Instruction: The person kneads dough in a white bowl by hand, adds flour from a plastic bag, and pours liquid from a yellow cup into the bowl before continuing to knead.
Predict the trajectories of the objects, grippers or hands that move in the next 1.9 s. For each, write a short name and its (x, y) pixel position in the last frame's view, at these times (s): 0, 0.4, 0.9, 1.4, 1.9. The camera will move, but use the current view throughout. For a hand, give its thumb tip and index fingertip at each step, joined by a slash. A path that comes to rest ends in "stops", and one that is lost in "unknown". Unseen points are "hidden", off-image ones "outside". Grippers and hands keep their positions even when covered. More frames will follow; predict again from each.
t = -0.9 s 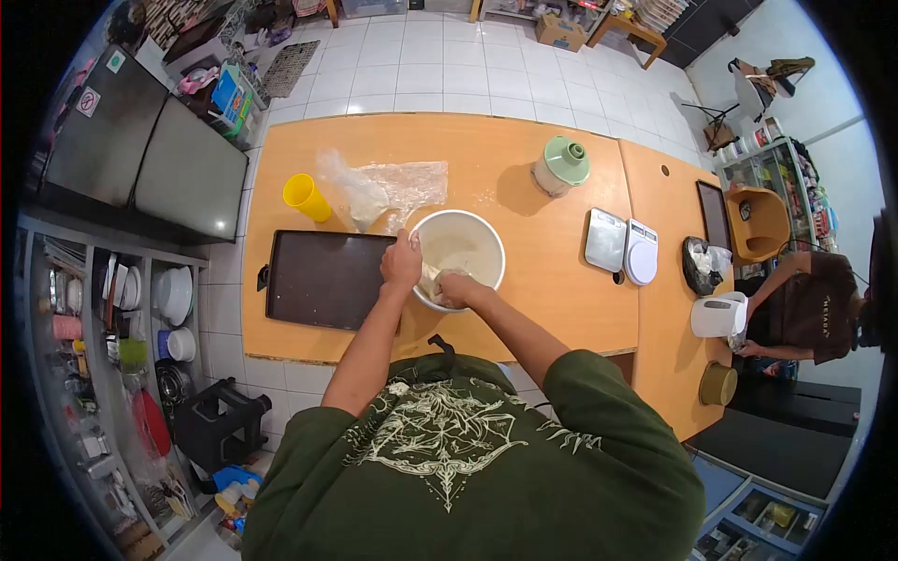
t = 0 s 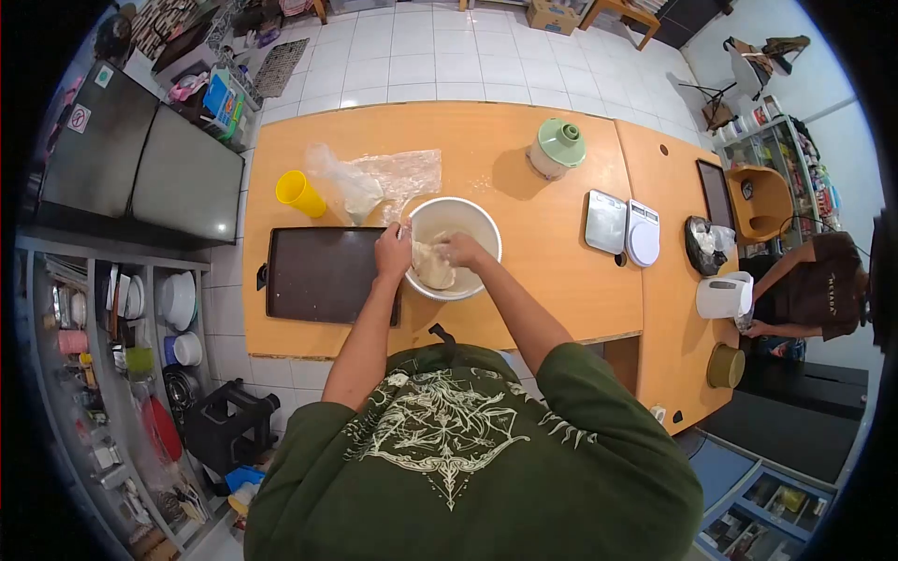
right hand: (435, 251)/(432, 246) (420, 259)/(419, 249) (443, 290)/(444, 283) (416, 244)/(414, 253) (435, 256)/(433, 254)

